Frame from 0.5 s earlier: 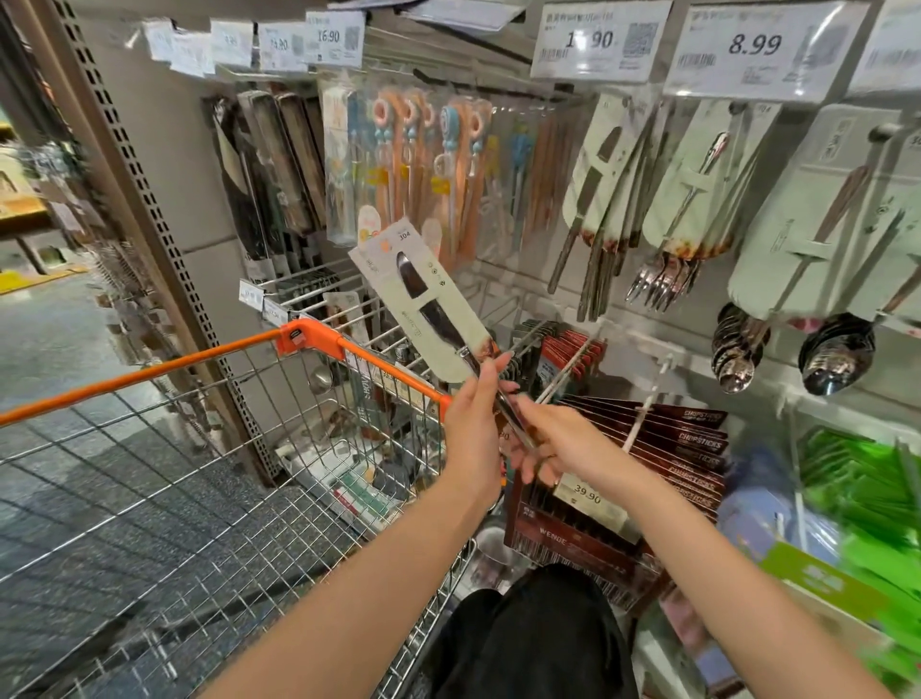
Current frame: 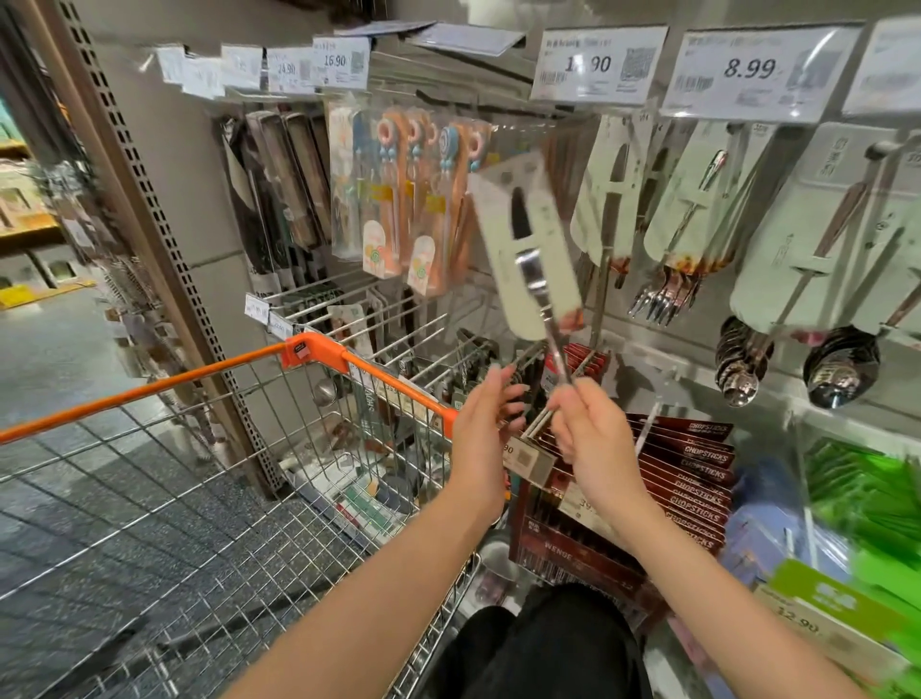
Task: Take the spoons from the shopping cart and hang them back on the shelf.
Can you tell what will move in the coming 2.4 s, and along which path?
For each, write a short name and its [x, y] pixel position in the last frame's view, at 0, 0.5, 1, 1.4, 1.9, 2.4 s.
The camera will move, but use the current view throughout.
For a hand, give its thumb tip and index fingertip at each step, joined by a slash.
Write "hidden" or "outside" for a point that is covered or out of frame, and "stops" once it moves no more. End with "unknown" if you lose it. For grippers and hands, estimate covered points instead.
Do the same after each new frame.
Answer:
steel table knife on pale green card: [531, 270] [581, 231] [580, 235] [604, 236] [580, 213] [589, 213]
left hand: [501, 371]/[524, 370] [484, 374]/[516, 379] [460, 368]/[490, 367] [455, 369]/[478, 365] [445, 380]/[456, 371] [442, 376]/[454, 365]
right hand: [559, 386]/[545, 410] [590, 356]/[571, 375] [572, 362]/[551, 377] [567, 362]/[546, 377] [559, 339]/[538, 362] [561, 323]/[540, 341]

